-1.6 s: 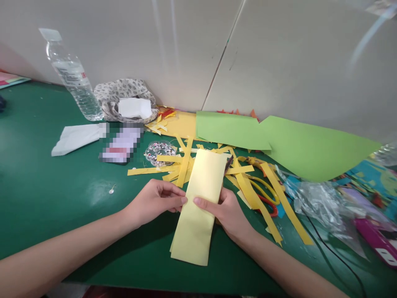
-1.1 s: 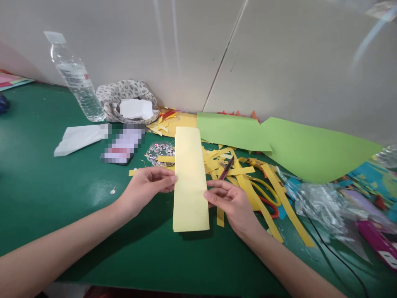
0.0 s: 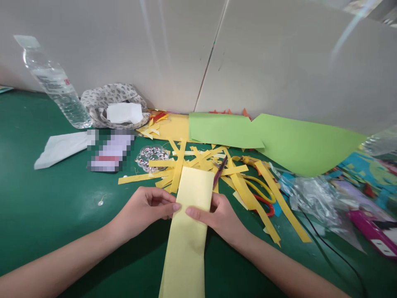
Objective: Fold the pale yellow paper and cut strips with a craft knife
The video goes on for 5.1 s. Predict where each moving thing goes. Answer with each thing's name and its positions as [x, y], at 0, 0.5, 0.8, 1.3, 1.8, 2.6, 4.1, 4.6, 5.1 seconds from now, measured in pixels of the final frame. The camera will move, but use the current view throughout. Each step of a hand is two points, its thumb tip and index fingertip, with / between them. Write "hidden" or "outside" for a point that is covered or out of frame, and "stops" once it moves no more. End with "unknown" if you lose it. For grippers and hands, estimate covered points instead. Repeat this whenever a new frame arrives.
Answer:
pale yellow folded paper: [188, 237] [188, 228] [187, 228] [186, 216] [181, 200] [192, 241] [195, 247] [187, 213] [179, 195]
left hand: [182, 206]/[178, 208] [179, 200]/[177, 203] [178, 199]/[177, 201] [173, 188]/[172, 189] [166, 178]/[164, 179] [184, 212]/[179, 215] [180, 202]/[175, 211] [181, 204]/[184, 219] [178, 201]/[182, 187]
right hand: [187, 210]/[186, 200] [197, 198]/[193, 197] [194, 199]/[193, 197] [192, 200]/[198, 216] [192, 204]/[201, 214] [201, 192]/[194, 195] [198, 194]/[207, 207] [199, 193]/[203, 209] [184, 219]/[192, 229]

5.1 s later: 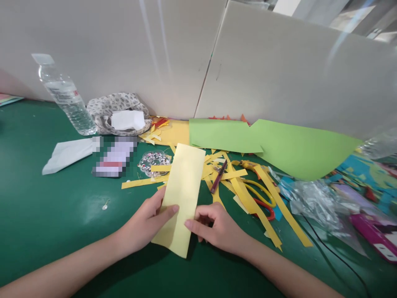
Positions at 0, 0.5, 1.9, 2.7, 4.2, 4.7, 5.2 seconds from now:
pale yellow folded paper: [181, 199] [184, 218] [180, 196] [178, 208] [178, 199] [177, 213] [178, 210]
left hand: [180, 205]/[183, 191] [179, 223]/[186, 193] [153, 200]/[168, 183] [163, 203]/[172, 201] [172, 203]/[170, 199] [172, 207]/[177, 204] [176, 214]/[181, 197]
right hand: [185, 222]/[193, 232] [195, 207]/[204, 226] [208, 186]/[205, 216] [191, 220]/[196, 215] [196, 211]/[191, 207] [187, 226]/[184, 223] [192, 217]/[188, 220]

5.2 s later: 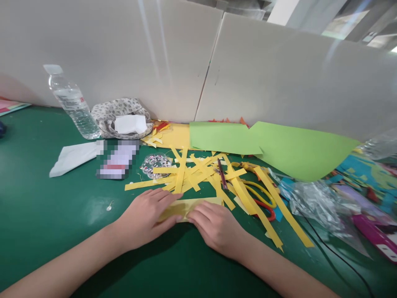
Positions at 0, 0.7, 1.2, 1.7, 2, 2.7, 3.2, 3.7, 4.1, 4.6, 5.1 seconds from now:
pale yellow folded paper: [180, 210] [185, 203] [187, 207] [188, 202] [188, 202] [190, 204] [200, 207] [203, 206] [207, 223] [194, 231] [193, 229]
left hand: [177, 215]/[182, 198] [171, 202]/[176, 195] [175, 205]/[179, 206] [172, 201]/[171, 200] [171, 199]/[171, 202] [175, 199]/[176, 202] [180, 210]/[177, 206] [177, 198]/[175, 206] [173, 184]/[175, 184] [180, 191]/[180, 206] [192, 210]/[190, 229]
right hand: [194, 217]/[189, 221] [198, 200]/[198, 205] [197, 204]/[193, 204] [201, 200]/[196, 199] [200, 200]/[196, 202] [201, 200]/[196, 204] [203, 204]/[198, 208] [204, 199]/[202, 204] [198, 208]/[202, 216] [187, 205]/[194, 214] [190, 201]/[199, 210]

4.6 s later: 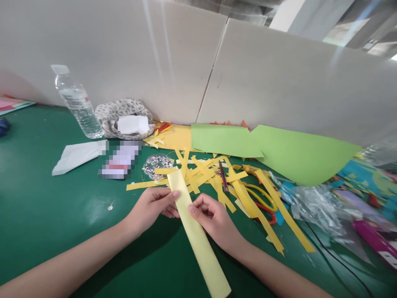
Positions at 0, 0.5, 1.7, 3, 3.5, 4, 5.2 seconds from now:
pale yellow folded paper: [195, 232] [194, 230] [199, 204] [207, 174] [192, 194] [187, 201] [185, 200]
left hand: [182, 192]/[182, 207] [194, 211]/[191, 230] [197, 222]/[187, 243] [183, 203]/[179, 221] [176, 208]/[185, 199] [173, 210]/[180, 203] [169, 195]/[167, 199]
right hand: [188, 206]/[195, 215] [192, 202]/[200, 211] [197, 198]/[202, 208] [203, 200]/[203, 202] [213, 198]/[203, 198] [205, 204]/[196, 199] [197, 201]/[195, 198]

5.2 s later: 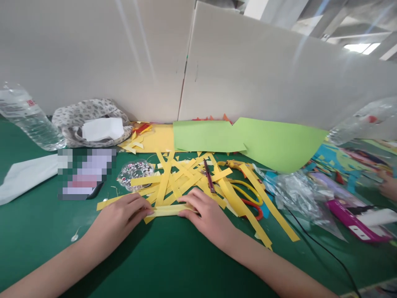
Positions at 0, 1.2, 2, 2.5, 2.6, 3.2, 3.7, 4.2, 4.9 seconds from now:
pale yellow folded paper: [167, 210] [164, 214] [176, 213] [170, 215] [170, 215] [173, 217] [169, 219] [172, 221] [174, 215]
left hand: [148, 208]/[147, 213] [143, 216]/[149, 216] [137, 216]/[144, 216] [141, 216]/[147, 219] [142, 216]/[147, 221] [142, 221]/[140, 221] [152, 224]/[158, 212] [136, 228]/[155, 219] [135, 221]/[140, 217]
right hand: [180, 210]/[178, 206] [180, 212]/[183, 217] [179, 220]/[179, 203] [182, 215]/[178, 213] [182, 215]/[178, 213] [179, 222]/[174, 208] [181, 218]/[176, 216] [176, 226]/[175, 208] [187, 212]/[194, 218]

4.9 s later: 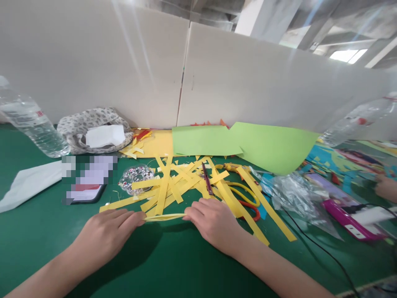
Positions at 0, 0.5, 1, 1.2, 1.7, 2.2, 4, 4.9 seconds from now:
pale yellow folded paper: [174, 217] [176, 217] [172, 220] [173, 212] [169, 223] [170, 212] [173, 218] [179, 221]
left hand: [136, 222]/[141, 219] [143, 225]/[148, 224] [148, 221]/[155, 221] [145, 218]/[152, 217] [149, 227]/[159, 223] [136, 216]/[146, 217] unknown
right hand: [186, 213]/[193, 220] [182, 216]/[184, 216] [176, 220]/[176, 218] [180, 216]/[177, 206] [176, 222]/[170, 217] [183, 211]/[182, 210] [187, 214]/[184, 218] [177, 222]/[185, 229]

